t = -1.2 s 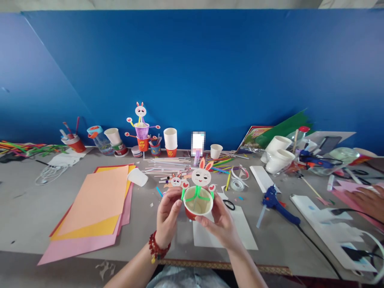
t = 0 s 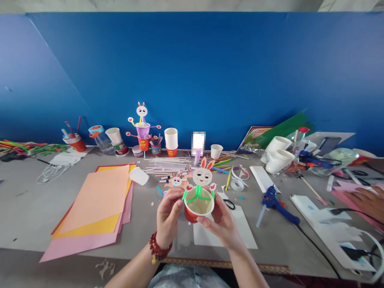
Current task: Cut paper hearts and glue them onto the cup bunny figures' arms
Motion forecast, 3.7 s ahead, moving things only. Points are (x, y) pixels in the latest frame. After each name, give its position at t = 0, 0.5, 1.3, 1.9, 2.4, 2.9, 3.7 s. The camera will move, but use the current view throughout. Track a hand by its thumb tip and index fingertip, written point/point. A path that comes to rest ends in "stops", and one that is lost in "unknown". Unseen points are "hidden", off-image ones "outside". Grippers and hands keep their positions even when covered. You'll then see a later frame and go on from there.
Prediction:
left hand: (181, 200)/(184, 196) (180, 203)/(183, 198) (184, 209)/(183, 194) (191, 216)/(184, 190) (188, 214)/(182, 190) (190, 213)/(182, 190) (184, 208)/(179, 188)
right hand: (199, 216)/(203, 188) (199, 219)/(204, 189) (200, 221)/(206, 190) (201, 221)/(211, 189) (201, 218)/(211, 188) stops

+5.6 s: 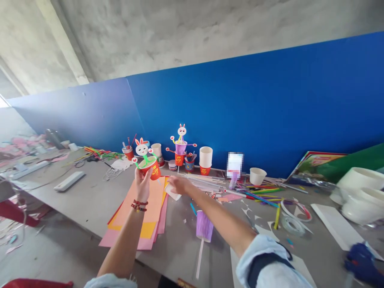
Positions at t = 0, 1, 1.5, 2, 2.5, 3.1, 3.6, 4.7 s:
red cup bunny with green arms: (148, 163) (172, 175) stops
purple cup bunny with yellow and purple arms: (181, 146) (181, 146) (181, 146) (181, 146) (181, 146) (182, 146) (185, 134) (259, 257)
left hand: (152, 168)/(147, 162) (173, 183)/(170, 174) (175, 187)/(171, 176) (154, 179)/(155, 171) (244, 262)/(258, 248) (187, 144)/(186, 141) (184, 136)/(187, 134) (243, 250)/(258, 256)

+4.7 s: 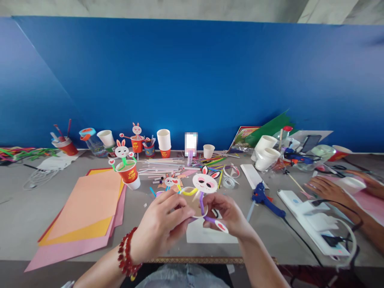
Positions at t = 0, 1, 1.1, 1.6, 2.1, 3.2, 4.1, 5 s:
purple cup bunny with yellow and purple arms: (198, 216) (195, 209) (195, 208) (186, 208) (181, 214) (184, 232) (180, 232) (179, 226)
left hand: (185, 215)/(195, 216) (187, 213)/(200, 203) (188, 211)/(202, 199) (181, 197)/(180, 181) (178, 186)/(179, 185) (181, 199)/(180, 198) (183, 203)/(184, 202) (181, 199)/(183, 198)
right hand: (201, 226)/(203, 211) (199, 215)/(201, 207) (199, 214)/(200, 205) (197, 209)/(197, 205) (204, 224)/(189, 207) (186, 211)/(192, 212) (186, 214)/(189, 216) (184, 195)/(180, 192)

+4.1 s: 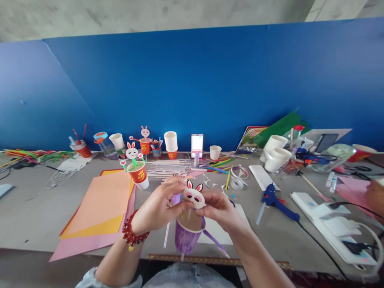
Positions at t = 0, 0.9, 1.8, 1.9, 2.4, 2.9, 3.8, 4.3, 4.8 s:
purple cup bunny with yellow and purple arms: (189, 228) (188, 223) (181, 213) (182, 214) (180, 214) (183, 216) (186, 210) (186, 214) (187, 211)
left hand: (192, 201)/(193, 200) (189, 197)/(191, 197) (176, 189)/(181, 190) (177, 189)/(180, 191) (175, 189)/(181, 192) (176, 190)/(180, 193) (161, 197)/(159, 184) (176, 195)/(181, 192) (176, 199)/(181, 189)
right hand: (195, 211)/(198, 213) (193, 194)/(188, 191) (182, 183)/(185, 188) (181, 184)/(185, 189) (181, 186)/(185, 189) (182, 189)/(185, 192) (195, 181)/(193, 178) (196, 182)/(195, 181) (193, 183)/(191, 181)

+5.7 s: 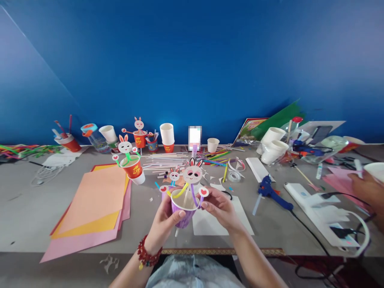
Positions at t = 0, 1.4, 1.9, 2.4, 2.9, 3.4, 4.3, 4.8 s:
purple cup bunny with yellow and purple arms: (185, 206) (182, 203) (180, 202) (180, 205) (182, 212) (180, 214) (184, 220) (182, 213)
left hand: (182, 210)/(180, 189) (178, 204)/(180, 187) (176, 203)/(176, 186) (172, 203)/(174, 187) (164, 197)/(172, 190) (174, 198)/(180, 191) (186, 204)/(190, 197) (190, 212)/(184, 193)
right hand: (202, 202)/(198, 198) (194, 201)/(194, 200) (194, 197)/(196, 197) (196, 198)/(196, 199) (197, 200)/(197, 202) (196, 205)/(193, 205) (187, 190)/(188, 193) (187, 187)/(189, 192)

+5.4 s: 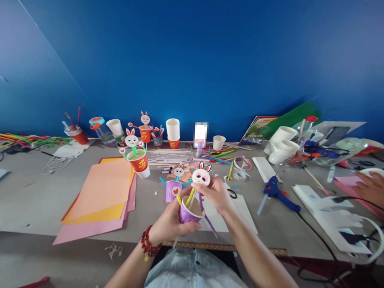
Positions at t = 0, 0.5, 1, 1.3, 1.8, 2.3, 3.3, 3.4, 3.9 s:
purple cup bunny with yellow and purple arms: (191, 210) (191, 212) (189, 211) (182, 206) (184, 208) (187, 212) (188, 208) (188, 208) (189, 213)
left hand: (199, 226)/(193, 185) (198, 229)/(195, 188) (194, 226)/(192, 191) (186, 216)/(181, 186) (189, 222)/(184, 189) (191, 230)/(190, 196) (180, 214)/(186, 189) (169, 199)/(182, 188) (172, 197)/(178, 197)
right hand: (193, 183)/(195, 187) (190, 184)/(194, 187) (193, 183)/(194, 188) (205, 206)/(202, 194) (204, 206)/(198, 203) (203, 209)/(201, 207) (203, 206)/(203, 206) (205, 205)/(204, 207) (204, 209)/(205, 211)

